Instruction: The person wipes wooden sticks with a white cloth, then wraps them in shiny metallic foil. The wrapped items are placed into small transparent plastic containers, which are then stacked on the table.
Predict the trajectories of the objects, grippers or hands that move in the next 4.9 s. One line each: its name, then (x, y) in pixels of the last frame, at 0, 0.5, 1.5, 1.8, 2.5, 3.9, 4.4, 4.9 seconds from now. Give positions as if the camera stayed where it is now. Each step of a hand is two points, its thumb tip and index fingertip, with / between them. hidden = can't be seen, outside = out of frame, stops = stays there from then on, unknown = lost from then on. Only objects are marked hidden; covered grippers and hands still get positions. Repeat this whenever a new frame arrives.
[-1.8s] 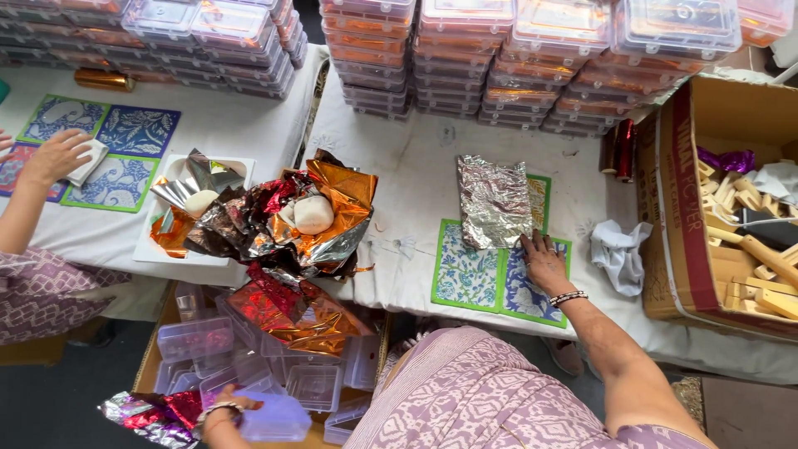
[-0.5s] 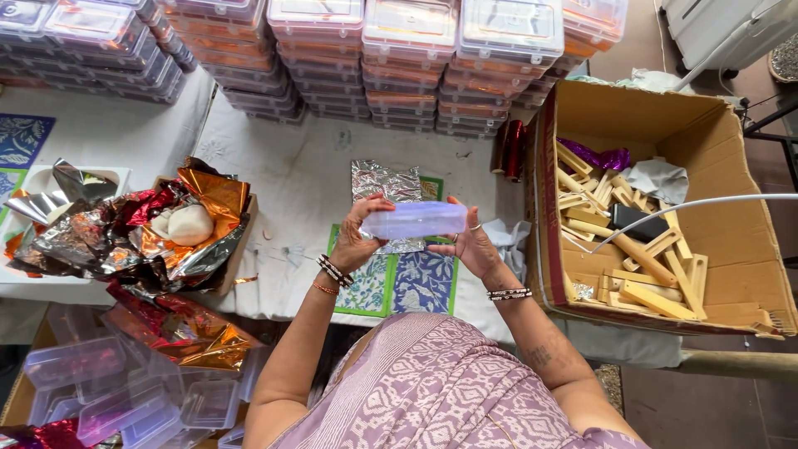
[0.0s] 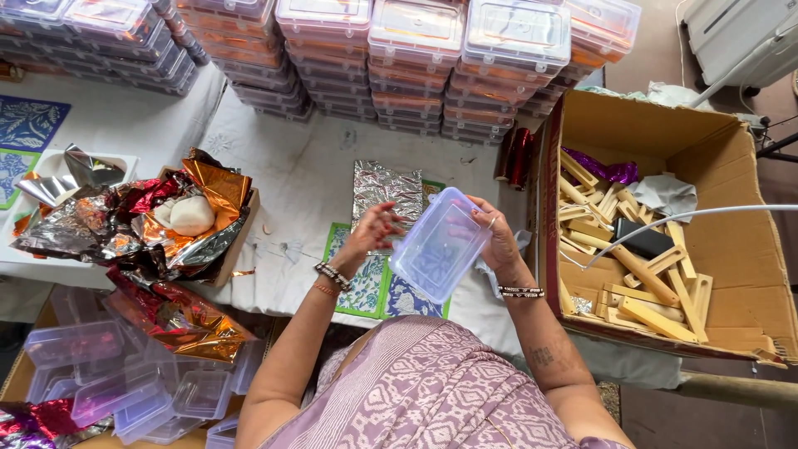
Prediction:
transparent lavender plastic container with hinged lid: (441, 244) (404, 196) (389, 200) (404, 212) (404, 233) (412, 253) stops
copper foil roll: (505, 155) (505, 155) (505, 155) (505, 155) (505, 155) (505, 155) (505, 155) (515, 169)
left hand: (391, 226)/(396, 206) (382, 208)/(378, 186) (382, 207)/(364, 155) (373, 221)/(368, 160) (366, 201)/(369, 189) (356, 224)/(362, 223) stops
right hand: (474, 213)/(462, 196) (426, 214)/(424, 200) (380, 193)/(388, 181) (439, 177)/(439, 177) (447, 203)/(438, 202) (505, 176)/(515, 168) (511, 175)/(521, 167) (505, 186)/(518, 173)

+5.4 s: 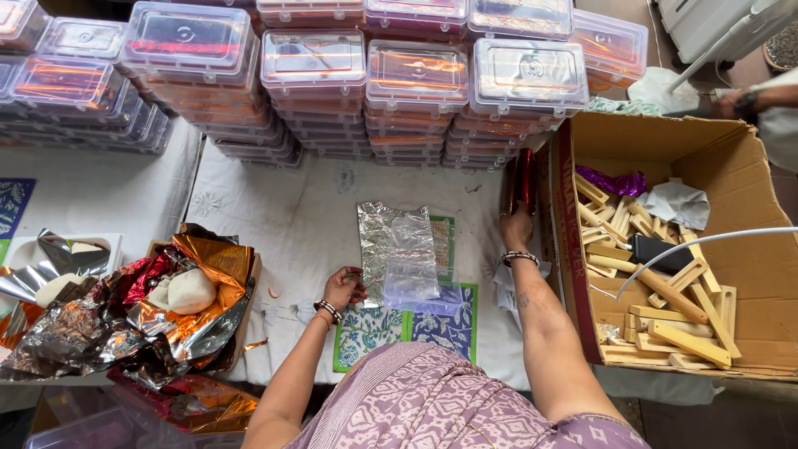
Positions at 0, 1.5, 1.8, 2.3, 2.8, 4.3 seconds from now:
copper foil roll: (509, 187) (418, 258) (423, 268) (412, 301) stops
left hand: (356, 278)/(362, 270) (384, 257)/(386, 242) (385, 266)/(381, 255) (384, 296)/(380, 277) stops
right hand: (503, 213)/(518, 201) (448, 276)/(442, 257) (453, 286)/(450, 266) (439, 311)/(435, 294) (438, 319)/(436, 302) (440, 310)/(436, 296)

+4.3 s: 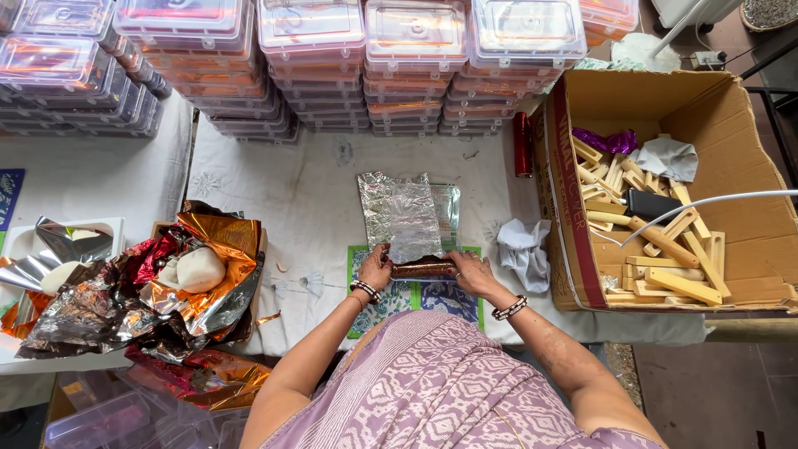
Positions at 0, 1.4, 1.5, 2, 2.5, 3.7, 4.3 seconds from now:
red foil roll: (522, 145) (522, 145) (522, 145) (522, 145) (526, 134) (518, 152) (478, 196)
left hand: (390, 262)/(387, 245) (388, 259)/(389, 243) (388, 258)/(388, 242) (385, 252)/(388, 248) (385, 254)/(389, 249) (384, 253)/(389, 248) (388, 242)/(388, 232)
right hand: (451, 270)/(445, 257) (450, 275)/(442, 261) (450, 275)/(442, 260) (499, 192)/(500, 189) (514, 162)/(528, 147) (515, 180)/(529, 164) (502, 216)/(489, 214)

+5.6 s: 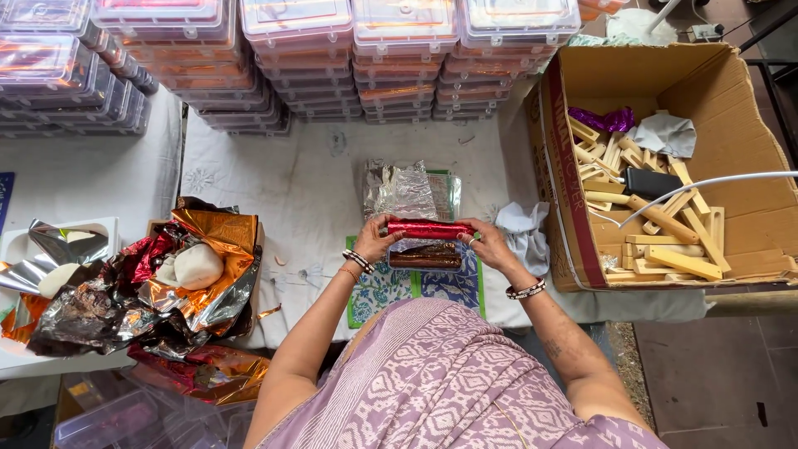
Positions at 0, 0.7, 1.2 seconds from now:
right hand: (458, 236)/(455, 222) (452, 247)/(451, 235) (452, 248)/(451, 238)

